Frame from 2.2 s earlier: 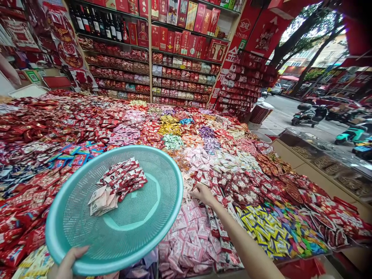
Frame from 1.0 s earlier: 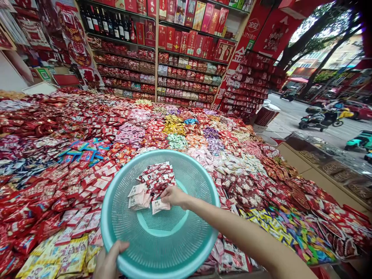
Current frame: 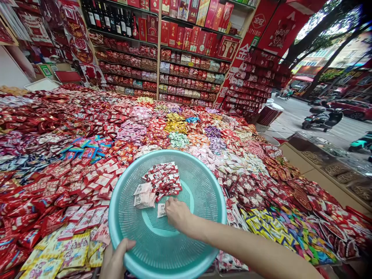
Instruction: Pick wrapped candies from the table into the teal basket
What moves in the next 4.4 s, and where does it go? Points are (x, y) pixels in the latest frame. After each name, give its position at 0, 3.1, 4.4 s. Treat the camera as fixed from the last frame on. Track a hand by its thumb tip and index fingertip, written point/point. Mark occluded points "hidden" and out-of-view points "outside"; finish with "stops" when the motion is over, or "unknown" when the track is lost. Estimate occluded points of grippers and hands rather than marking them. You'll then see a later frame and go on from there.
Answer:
teal plastic basket: (167, 215) hidden (174, 210)
pale pink candy packet: hidden (205, 180) (150, 206)
right hand: (169, 214)/(165, 209) (206, 179)/(206, 180) (153, 208)/(161, 195)

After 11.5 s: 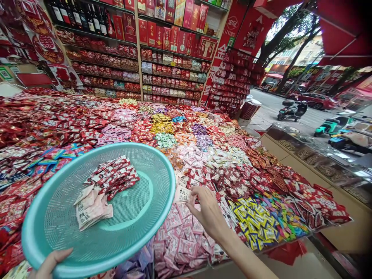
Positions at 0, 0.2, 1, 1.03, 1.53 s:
teal plastic basket: hidden (115, 209) (154, 216) (155, 216) (160, 218)
pale pink candy packet: (183, 195) (182, 196) (171, 200) stops
right hand: (191, 200)/(190, 197) (191, 200)/(189, 196) (180, 206)/(179, 201) (180, 206)/(179, 202) (178, 207)/(178, 206)

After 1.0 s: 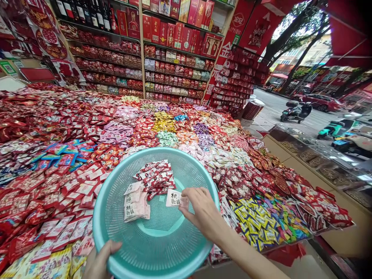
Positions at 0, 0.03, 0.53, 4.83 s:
left hand: (122, 238)/(116, 223) (123, 238)/(117, 223) (127, 240)/(123, 228) unknown
right hand: (182, 205)/(181, 200) (182, 205)/(181, 200) (180, 205)/(180, 204) (156, 186)/(160, 177)

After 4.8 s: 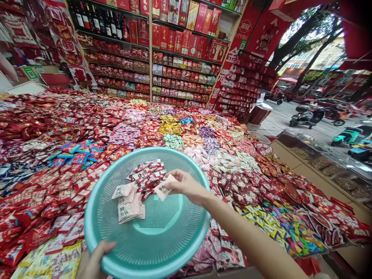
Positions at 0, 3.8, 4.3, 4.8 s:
teal plastic basket: hidden (151, 210) (185, 219) (180, 218)
pale pink candy packet: hidden (154, 177) (151, 191) (146, 191)
right hand: (164, 187)/(167, 178) (162, 173)/(166, 178) (158, 185)/(162, 189) (154, 187)/(162, 188)

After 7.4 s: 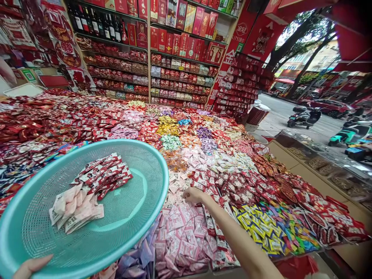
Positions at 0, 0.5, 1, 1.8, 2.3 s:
teal plastic basket: hidden hidden (115, 209) (157, 217) (183, 221)
pale pink candy packet: hidden hidden (200, 176) (141, 182) (146, 188)
right hand: (188, 202)/(183, 200) (192, 198)/(191, 199) (199, 174)/(201, 177) (143, 185)/(142, 185) (146, 184)/(146, 184)

